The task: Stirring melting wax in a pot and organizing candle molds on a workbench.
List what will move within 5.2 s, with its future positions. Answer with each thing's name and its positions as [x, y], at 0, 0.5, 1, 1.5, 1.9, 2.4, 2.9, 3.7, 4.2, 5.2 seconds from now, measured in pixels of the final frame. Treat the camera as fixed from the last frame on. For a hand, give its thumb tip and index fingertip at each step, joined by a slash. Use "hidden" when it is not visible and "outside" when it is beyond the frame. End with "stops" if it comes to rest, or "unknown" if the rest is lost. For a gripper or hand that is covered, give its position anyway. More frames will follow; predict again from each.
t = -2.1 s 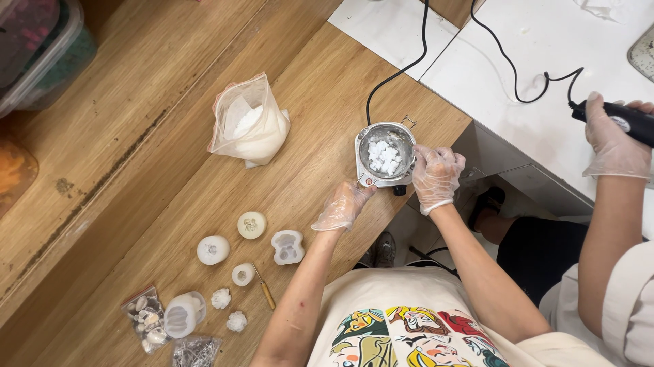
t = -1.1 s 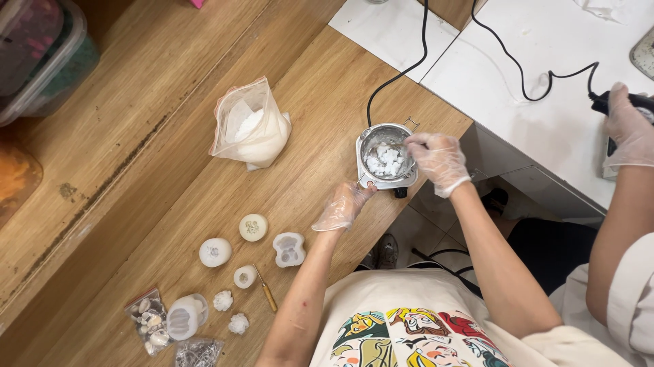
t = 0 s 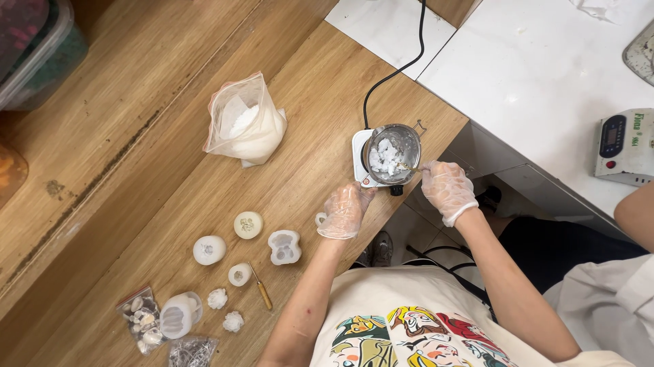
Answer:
thin gold stirring spoon: [411, 169] [408, 171] [400, 176] [390, 175] [415, 150] [412, 165] [412, 161] [408, 170] [417, 154] [405, 173]
right hand: [424, 170]/[422, 170] [421, 175]/[418, 174] [417, 178]/[414, 178] [398, 175]/[395, 176] [428, 161]/[424, 152] [429, 180]/[423, 174] [427, 185]/[427, 182] [417, 190]/[418, 189] [430, 178]/[426, 165] [411, 196]/[411, 191]

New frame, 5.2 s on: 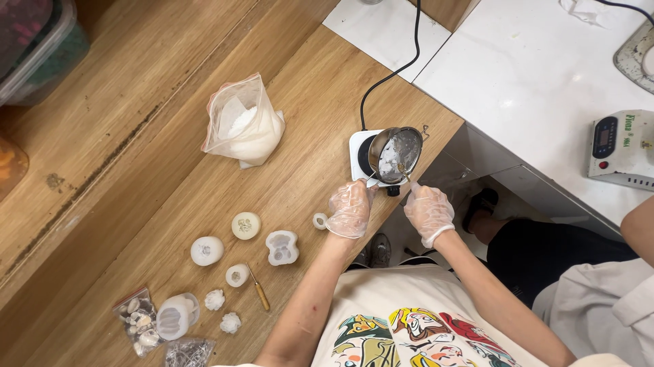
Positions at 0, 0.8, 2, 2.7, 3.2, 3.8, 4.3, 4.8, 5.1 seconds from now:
thin gold stirring spoon: [406, 175] [403, 177] [404, 178] [410, 165] [404, 173] [408, 154] [406, 163] [397, 165] [414, 145]
right hand: [412, 198]/[412, 193] [411, 200]/[407, 189] [414, 198]/[409, 188] [422, 179]/[417, 171] [423, 184]/[411, 177] [418, 166]/[412, 158] [423, 174]/[417, 168] [412, 175]/[404, 168] [430, 164]/[424, 152]

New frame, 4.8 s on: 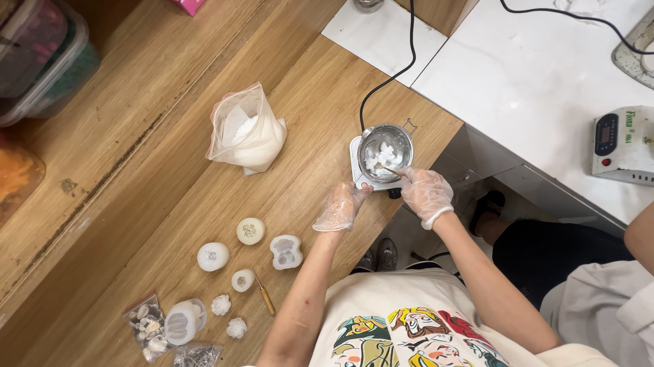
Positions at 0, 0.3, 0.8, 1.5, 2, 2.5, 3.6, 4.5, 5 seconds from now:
small steel melting pot: [385, 153] [385, 154] [384, 154] [377, 151] [368, 145] [370, 146] [369, 147] [378, 143] [375, 150]
thin gold stirring spoon: [390, 170] [407, 151] [388, 178] [395, 154] [391, 149] [388, 149] [391, 151] stops
left hand: [372, 189]/[358, 195] [372, 190]/[356, 196] [370, 190]/[354, 197] [364, 187]/[352, 197] [359, 182]/[343, 197] [361, 183]/[343, 200] [354, 194]/[332, 180] [344, 195]/[319, 182] [345, 193]/[320, 180]
right hand: [405, 179]/[398, 173] [423, 169]/[417, 158] [408, 178]/[401, 179] [400, 163]/[400, 155] [394, 155]/[390, 151] [394, 151]/[392, 149] [397, 150]/[394, 148] stops

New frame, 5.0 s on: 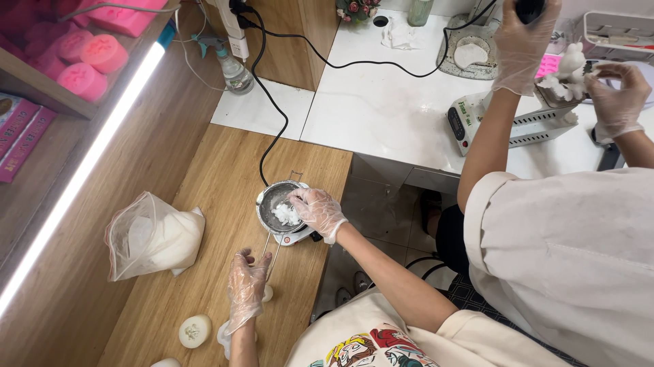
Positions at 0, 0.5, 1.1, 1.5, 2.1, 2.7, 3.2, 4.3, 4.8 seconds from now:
thin gold stirring spoon: [290, 202] [289, 201] [288, 203] [292, 202] [305, 205] [303, 201] [305, 222] [315, 213] [307, 204]
left hand: [270, 255]/[247, 253] [270, 255]/[250, 252] [265, 255]/[255, 250] [271, 254]/[254, 250] [282, 258]/[261, 246] [283, 256]/[269, 240] [283, 255]/[269, 239] [292, 257]/[277, 242] [291, 256]/[278, 240]
right hand: [291, 201]/[292, 199] [290, 200]/[290, 199] [289, 204]/[290, 202] [293, 200]/[293, 198] [311, 199]/[309, 202] [310, 196]/[309, 198] [318, 206]/[312, 213] [326, 203]/[320, 208] [309, 201]/[306, 203]

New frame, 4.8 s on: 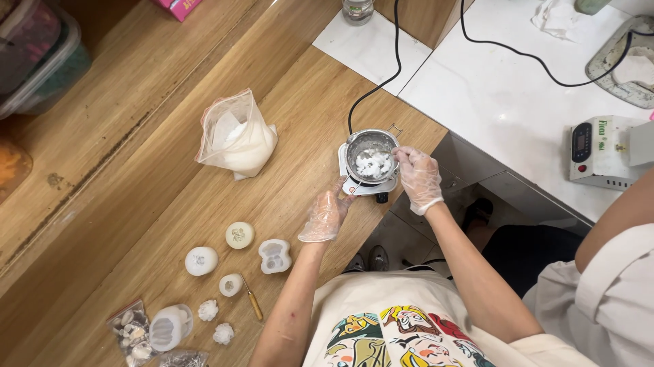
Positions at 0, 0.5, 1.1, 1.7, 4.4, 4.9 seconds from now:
thin gold stirring spoon: [390, 155] [391, 170] [396, 167] [394, 166] hidden hidden
left hand: [353, 199]/[344, 178] [354, 200]/[345, 178] [355, 200]/[345, 178] [355, 198]/[344, 177] outside outside
right hand: [400, 153]/[394, 153] [407, 162]/[402, 166] [409, 161]/[406, 165] [381, 199]/[387, 194] unknown

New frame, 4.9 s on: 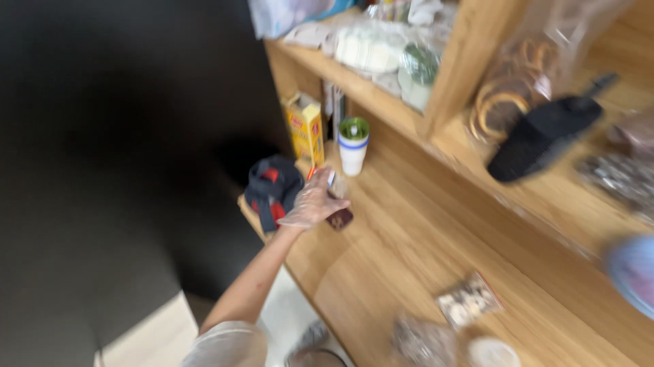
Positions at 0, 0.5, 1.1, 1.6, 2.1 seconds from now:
white tumbler with green lid and blue handle: [353, 146] [338, 144] [345, 145] [344, 196] [333, 222]
left hand: [347, 206]/[324, 164] [352, 153]/[326, 125] [350, 163]/[334, 123] [318, 218]/[350, 173] [324, 184]/[351, 195]

